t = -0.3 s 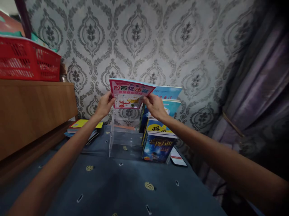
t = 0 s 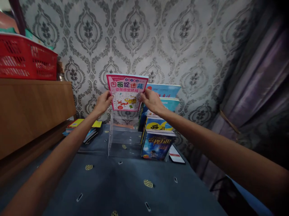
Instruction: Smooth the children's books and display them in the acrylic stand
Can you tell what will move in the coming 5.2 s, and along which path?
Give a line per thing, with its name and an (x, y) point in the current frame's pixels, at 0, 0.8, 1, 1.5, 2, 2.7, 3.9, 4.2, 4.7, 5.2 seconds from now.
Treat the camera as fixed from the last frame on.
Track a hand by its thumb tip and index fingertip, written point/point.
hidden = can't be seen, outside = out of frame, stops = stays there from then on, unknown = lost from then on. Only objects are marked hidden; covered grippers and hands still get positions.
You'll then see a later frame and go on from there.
pink picture book with tiger and fox: (127, 93) (127, 100) stops
left hand: (113, 97)/(112, 98) (115, 101)/(114, 102) (115, 101)/(115, 102) (116, 101)/(116, 103) (119, 100)/(119, 103) (120, 99)/(120, 103) (121, 100)/(122, 100) (122, 101)/(123, 100) (122, 102)/(122, 101) (119, 100)/(119, 101)

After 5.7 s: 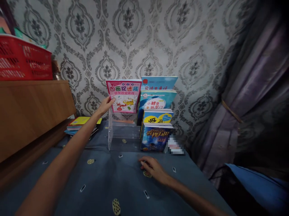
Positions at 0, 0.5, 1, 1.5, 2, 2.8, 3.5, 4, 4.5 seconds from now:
yellow workbook with red edge: (84, 121) (84, 121) (84, 121) (77, 139) (84, 177) (135, 194) (137, 193) (140, 191) (141, 193)
left hand: (116, 99)/(117, 98) (97, 119)/(97, 118) (98, 125)/(98, 124) (79, 155)/(85, 148) (71, 174)/(70, 166) (115, 185)/(110, 175) (128, 175)/(124, 163) (127, 175)/(123, 163) (143, 178)/(144, 168)
right hand: (140, 162)/(138, 162) (130, 169)/(127, 171) (131, 168)/(128, 171) (131, 170)/(128, 172) (131, 172)/(127, 173) (134, 174)/(127, 172) (133, 181)/(130, 167) (149, 174)/(144, 165) (155, 161)/(148, 156)

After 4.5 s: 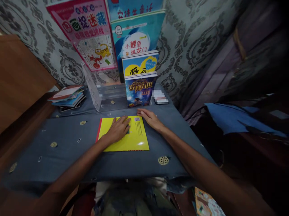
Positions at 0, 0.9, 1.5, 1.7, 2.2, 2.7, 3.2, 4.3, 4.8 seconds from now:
left hand: (129, 126)/(131, 119) (142, 146)/(148, 142) (133, 140)/(136, 132) (117, 127)/(119, 121) (99, 126)/(104, 121) (97, 126)/(104, 121) (100, 127)/(104, 121) (101, 127)/(103, 122) (105, 149)/(102, 151)
right hand: (139, 112)/(135, 109) (138, 113)/(135, 113) (136, 120)/(133, 117) (136, 120)/(133, 117) (128, 125)/(123, 122) (95, 150)/(91, 145) (96, 166)/(91, 152) (142, 142)/(135, 136) (139, 119)/(133, 118)

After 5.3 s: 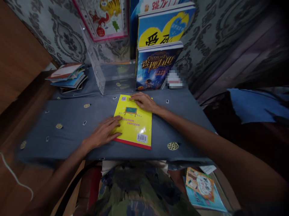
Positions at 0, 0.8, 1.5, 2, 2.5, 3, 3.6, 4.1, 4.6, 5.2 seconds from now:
yellow workbook with red edge: (133, 119) (130, 116) stops
left hand: (121, 134)/(121, 128) (122, 110)/(123, 103) (122, 110)/(123, 103) (127, 116)/(133, 111) (128, 104)/(133, 99) (127, 104)/(127, 97) (119, 99)/(118, 96) (117, 98)/(116, 96) (112, 96)/(111, 99) (113, 106)/(117, 103)
right hand: (135, 100)/(128, 100) (129, 100)/(124, 97) (133, 136)/(127, 122) (136, 147)/(126, 136) (136, 147)/(126, 136) (138, 141)/(130, 137) (140, 120)/(135, 116) (134, 106)/(131, 101) stops

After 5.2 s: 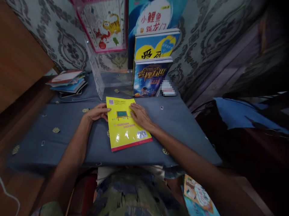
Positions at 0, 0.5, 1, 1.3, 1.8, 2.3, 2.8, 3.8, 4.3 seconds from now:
yellow workbook with red edge: (126, 121) (134, 120) (142, 118) (134, 125) (120, 127) (120, 127) (120, 127) (115, 128) (113, 128)
left hand: (111, 110)/(115, 108) (106, 99)/(119, 97) (125, 113)/(129, 109) (120, 110)/(123, 109) (112, 104)/(114, 105) (120, 108)/(123, 108) (133, 110)/(138, 110) (134, 119)/(134, 114) (134, 115)/(132, 115)

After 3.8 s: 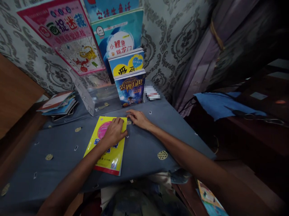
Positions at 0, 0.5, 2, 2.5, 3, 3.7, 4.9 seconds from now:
yellow workbook with red edge: (108, 143) (107, 143) (108, 142) (110, 135) stops
left hand: (125, 130)/(125, 125) (125, 126)/(123, 126) (111, 173)/(121, 147) (122, 158)/(123, 147) (120, 156)/(124, 150) (122, 153)/(125, 146) (115, 122)/(116, 117)
right hand: (130, 116)/(123, 112) (131, 115)/(124, 111) (126, 119)/(121, 114) (122, 121)/(118, 116) (128, 137)/(123, 137) (132, 157)/(126, 158) (125, 140)/(120, 139)

